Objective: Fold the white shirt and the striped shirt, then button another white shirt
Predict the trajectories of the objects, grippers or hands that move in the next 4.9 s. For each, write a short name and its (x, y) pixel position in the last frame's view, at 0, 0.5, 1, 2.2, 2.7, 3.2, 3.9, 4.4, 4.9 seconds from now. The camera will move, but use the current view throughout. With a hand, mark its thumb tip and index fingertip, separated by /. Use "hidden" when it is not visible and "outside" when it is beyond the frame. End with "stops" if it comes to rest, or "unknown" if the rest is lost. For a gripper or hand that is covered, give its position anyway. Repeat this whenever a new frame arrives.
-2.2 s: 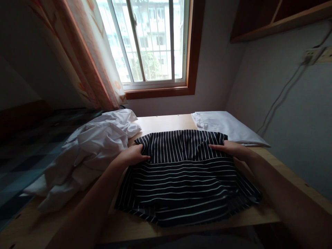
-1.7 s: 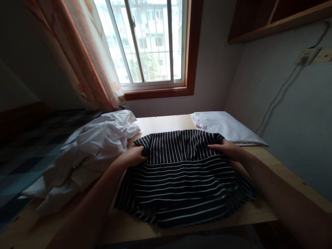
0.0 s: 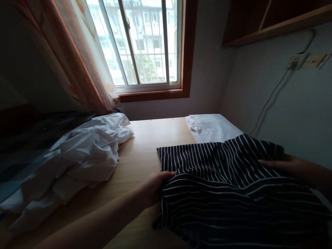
black and white striped shirt: (233, 190) (250, 175) (220, 120) (226, 125) (221, 128) (224, 128) stops
left hand: (177, 176)/(175, 174) (185, 157)/(191, 145) (194, 95)/(190, 85) (218, 131)/(221, 129) (217, 148)/(219, 139) (216, 149)/(217, 147) (203, 134)/(199, 127) (193, 128)/(192, 122) unknown

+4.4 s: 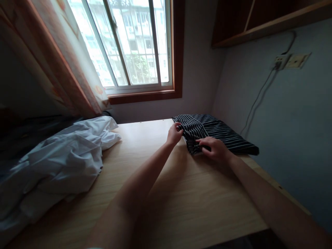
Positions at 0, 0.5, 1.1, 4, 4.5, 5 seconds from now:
black and white striped shirt: (213, 131) (213, 130) (210, 135) (206, 140) stops
white button-up shirt: (67, 156) (67, 156) (67, 156) (164, 155) (165, 152) (155, 174)
right hand: (200, 148)/(196, 147) (203, 140)/(200, 140) (201, 148)/(197, 145) unknown

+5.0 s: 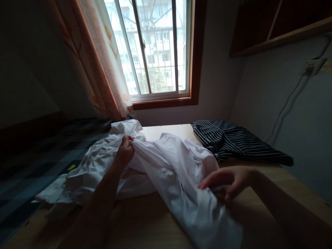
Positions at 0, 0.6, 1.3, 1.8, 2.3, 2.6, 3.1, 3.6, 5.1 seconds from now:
white button-up shirt: (176, 173) (179, 180) (181, 196) (184, 196) (195, 205) (190, 209) (183, 206) (187, 202) (192, 204)
left hand: (133, 145)/(133, 141) (144, 146)/(140, 145) (133, 149)/(132, 150) (144, 144)/(144, 146) (142, 143)/(141, 145) (145, 142)/(145, 143) (145, 141)/(144, 143) (145, 142)/(145, 143) (153, 148)/(157, 146)
right hand: (231, 204)/(205, 194) (203, 163)/(201, 156) (213, 180)/(211, 185) (198, 167)/(197, 169) (235, 158)/(234, 167) (206, 168)/(205, 169) (194, 187)/(190, 182) (205, 157)/(208, 162) (206, 164)/(208, 164)

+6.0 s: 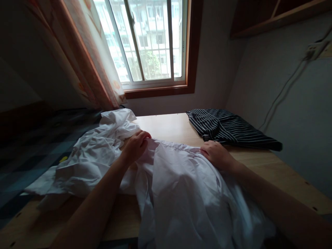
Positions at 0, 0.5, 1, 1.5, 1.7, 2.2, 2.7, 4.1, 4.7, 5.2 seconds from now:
white button-up shirt: (186, 190) (186, 191) (185, 190) (186, 187) (185, 187) (189, 189) (189, 179) (195, 180) (181, 186) (179, 186)
left hand: (145, 140)/(150, 140) (146, 141)/(152, 139) (151, 140)/(154, 140) (144, 136)/(148, 139) (145, 138)/(147, 142) (161, 149)/(153, 149) (155, 129)/(152, 126) (175, 125)/(175, 124) (182, 128)/(176, 137) (174, 134)/(172, 139)
right hand: (201, 151)/(202, 154) (200, 152)/(202, 154) (204, 147)/(204, 150) (207, 137)/(206, 140) (208, 137)/(206, 138) (207, 139)/(209, 140) (202, 115)/(204, 116) (209, 133)/(212, 135) (177, 157)/(172, 149) (190, 171)/(180, 163)

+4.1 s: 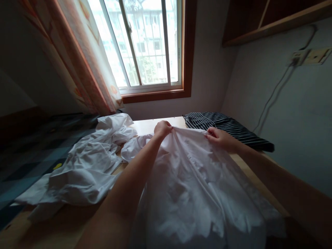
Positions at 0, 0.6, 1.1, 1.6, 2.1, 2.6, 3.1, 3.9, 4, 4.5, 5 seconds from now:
white button-up shirt: (192, 183) (178, 190) (176, 191) (167, 184) (170, 186) (172, 187) (172, 188) (175, 186) (176, 186) (180, 187) (180, 187)
left hand: (172, 128)/(172, 128) (178, 132)/(173, 140) (170, 138)/(169, 143) (163, 133)/(161, 135) (161, 143)/(160, 135) (155, 143)/(157, 137) (159, 148)/(162, 143) (160, 148)/(162, 145) (161, 148)/(162, 147) (160, 147)/(159, 149) (159, 146)/(159, 147)
right hand: (204, 136)/(208, 139) (173, 161)/(168, 153) (186, 175)/(177, 166) (206, 236)/(191, 231) (200, 152)/(193, 147) (202, 143)/(199, 144) (203, 152)/(208, 156) (204, 148)/(207, 148) (205, 144)/(207, 144) (205, 137)/(208, 139) (207, 144)/(210, 142)

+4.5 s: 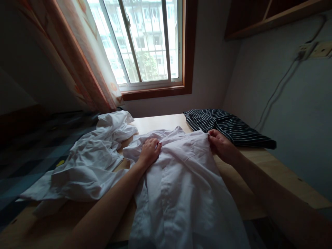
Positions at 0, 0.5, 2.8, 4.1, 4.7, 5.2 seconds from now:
white button-up shirt: (181, 183) (181, 184) (181, 182) (189, 180) (186, 179) (186, 179)
left hand: (160, 144)/(160, 146) (160, 144)/(159, 145) (160, 148)/(160, 149) (180, 135)/(177, 135) (171, 131)/(170, 134) (181, 133)/(174, 126)
right hand: (206, 135)/(209, 136) (208, 141)/(210, 140) (274, 121)/(272, 109) (196, 136)/(198, 139) (201, 139)/(203, 142) (195, 149)/(192, 149)

